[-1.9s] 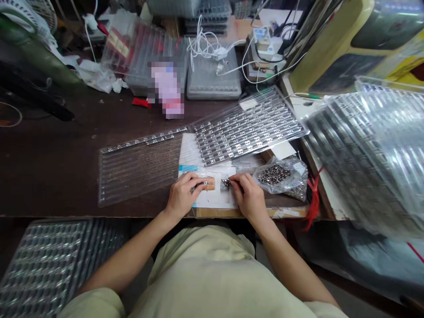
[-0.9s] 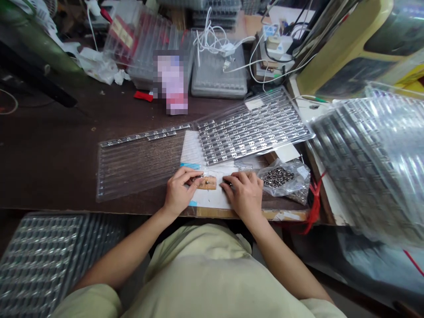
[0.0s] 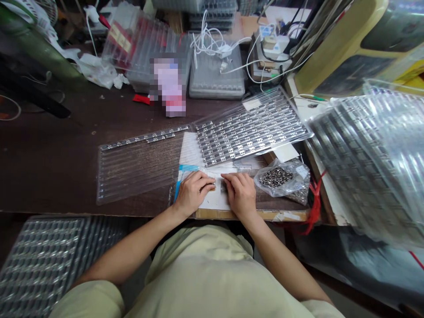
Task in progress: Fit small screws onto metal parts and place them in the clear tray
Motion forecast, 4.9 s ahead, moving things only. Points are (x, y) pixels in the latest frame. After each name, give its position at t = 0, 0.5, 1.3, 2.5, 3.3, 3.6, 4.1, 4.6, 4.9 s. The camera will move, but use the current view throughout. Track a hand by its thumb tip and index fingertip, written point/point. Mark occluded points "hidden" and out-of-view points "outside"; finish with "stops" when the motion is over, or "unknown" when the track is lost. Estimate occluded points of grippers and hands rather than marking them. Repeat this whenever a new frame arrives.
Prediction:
small silver metal part: hidden hidden (186, 145) (188, 185) (193, 184) (204, 184) (206, 184) (198, 178) (197, 177)
left hand: (215, 186)/(217, 183) (182, 130)/(181, 130) (186, 144)/(187, 141) (186, 189)/(188, 183) (192, 187)/(195, 182) (203, 185)/(205, 181) (204, 185)/(207, 181) (196, 180)/(199, 175) (196, 180)/(199, 175)
right hand: (227, 179)/(222, 175) (205, 184)/(205, 184) (211, 183)/(209, 183) (207, 184)/(206, 184) (241, 196)/(240, 193) (240, 196)/(238, 196) (235, 192)/(228, 186) (202, 185)/(201, 182) (204, 184)/(201, 182)

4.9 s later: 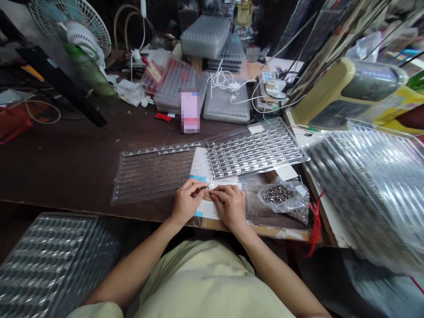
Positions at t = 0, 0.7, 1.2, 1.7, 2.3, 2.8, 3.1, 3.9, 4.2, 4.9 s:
small silver metal part: (207, 187) (223, 195) (221, 196) hidden hidden hidden hidden hidden hidden hidden
small silver metal part: hidden hidden hidden hidden hidden (205, 194) (212, 195) (208, 189) (209, 189) (222, 196)
left hand: (206, 190)/(209, 186) (222, 196)/(224, 192) (220, 197)/(223, 194) (201, 148)/(201, 148) (213, 140)/(211, 141) (205, 197)/(206, 194) (212, 196)/(213, 193) (208, 190)/(209, 188) (208, 190)/(209, 188) (221, 196)/(222, 194)
right hand: (213, 194)/(209, 192) (228, 194)/(230, 193) (232, 193)/(230, 192) (216, 196)/(215, 195) (212, 194)/(210, 193) (240, 201)/(239, 196) (236, 196)/(234, 197) (214, 194)/(213, 193) (216, 195)/(214, 189) (229, 194)/(229, 196)

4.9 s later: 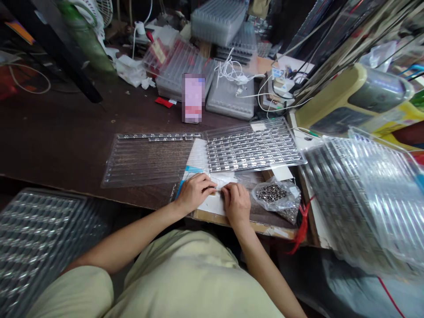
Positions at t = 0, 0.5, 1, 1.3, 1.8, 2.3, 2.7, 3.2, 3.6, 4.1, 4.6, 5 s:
small silver metal part: hidden hidden hidden hidden (194, 168) (207, 187) (207, 188) (205, 181) (205, 180) hidden hidden hidden
left hand: (216, 189)/(217, 187) (215, 184)/(217, 183) (196, 136)/(196, 138) (213, 138)/(211, 139) (195, 169)/(198, 166) (207, 187)/(209, 184) (208, 188)/(210, 186) (204, 183)/(206, 180) (205, 181)/(206, 179) (216, 190)/(218, 187) (213, 174)/(215, 171) (197, 136)/(197, 137)
right hand: (224, 188)/(224, 189) (228, 188)/(223, 185) (207, 186)/(206, 185) (209, 187)/(207, 185) (230, 193)/(232, 184) (230, 189)/(228, 188) (231, 188)/(226, 185) (209, 187)/(207, 182) (221, 189)/(219, 188) (229, 188)/(224, 183) (219, 188)/(218, 187) (208, 187)/(206, 185)

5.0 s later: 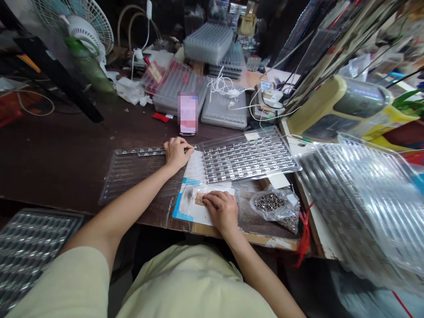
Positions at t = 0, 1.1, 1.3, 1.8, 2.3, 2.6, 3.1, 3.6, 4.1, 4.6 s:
small silver metal part: hidden (194, 199) (203, 199) (205, 200) (201, 194) (201, 193) hidden hidden hidden hidden
left hand: (194, 148)/(193, 149) (193, 202)/(195, 198) (201, 200)/(204, 196) (206, 200)/(208, 197) (200, 193)/(202, 191) (201, 193)/(203, 191) (213, 200)/(215, 197) (213, 203)/(216, 201) (199, 147)/(198, 147) (205, 149)/(204, 149)
right hand: (205, 199)/(203, 197) (228, 209)/(232, 198) (227, 204)/(225, 202) (230, 202)/(226, 200) (206, 198)/(203, 195) (224, 203)/(224, 197) (230, 203)/(227, 203) (231, 202)/(225, 198) (205, 199)/(204, 198) (217, 199)/(215, 193)

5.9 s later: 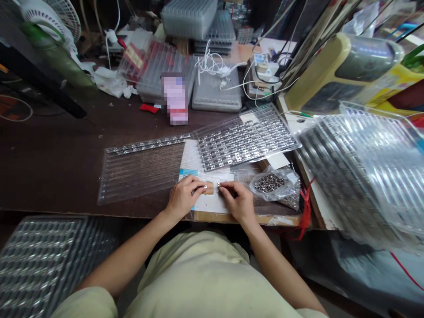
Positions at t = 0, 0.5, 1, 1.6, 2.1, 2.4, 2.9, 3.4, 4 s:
small silver metal part: (205, 187) (205, 188) (199, 183) (199, 180) (215, 187) (214, 186) hidden hidden hidden
left hand: (204, 187)/(207, 184) (204, 188)/(207, 185) (197, 182)/(199, 180) (199, 180)/(201, 178) (212, 189)/(214, 185) (212, 189)/(214, 186) (191, 136)/(193, 137) (201, 137)/(200, 138) (195, 185)/(198, 181)
right hand: (223, 187)/(221, 185) (221, 187)/(219, 187) (203, 186)/(202, 185) (218, 187)/(216, 185) (219, 185)/(220, 186) (222, 184)/(219, 183) (216, 186)/(211, 184) (203, 187)/(201, 186) (216, 186)/(216, 183)

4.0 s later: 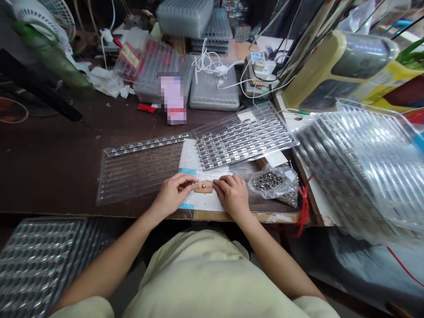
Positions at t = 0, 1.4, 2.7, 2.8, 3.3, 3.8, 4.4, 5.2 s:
small silver metal part: (196, 183) (200, 183) (213, 187) hidden hidden hidden hidden hidden
left hand: (194, 184)/(197, 180) (198, 183)/(200, 181) (212, 188)/(213, 186) (211, 188)/(213, 186) (190, 136)/(192, 136) (202, 136)/(202, 137) (112, 151)/(118, 146) (201, 187)/(205, 183)
right hand: (215, 185)/(215, 182) (202, 186)/(202, 185) (222, 184)/(219, 183) (220, 186)/(218, 184) (203, 188)/(202, 188) (202, 186)/(200, 184) (222, 188)/(221, 186) (227, 186)/(225, 186)

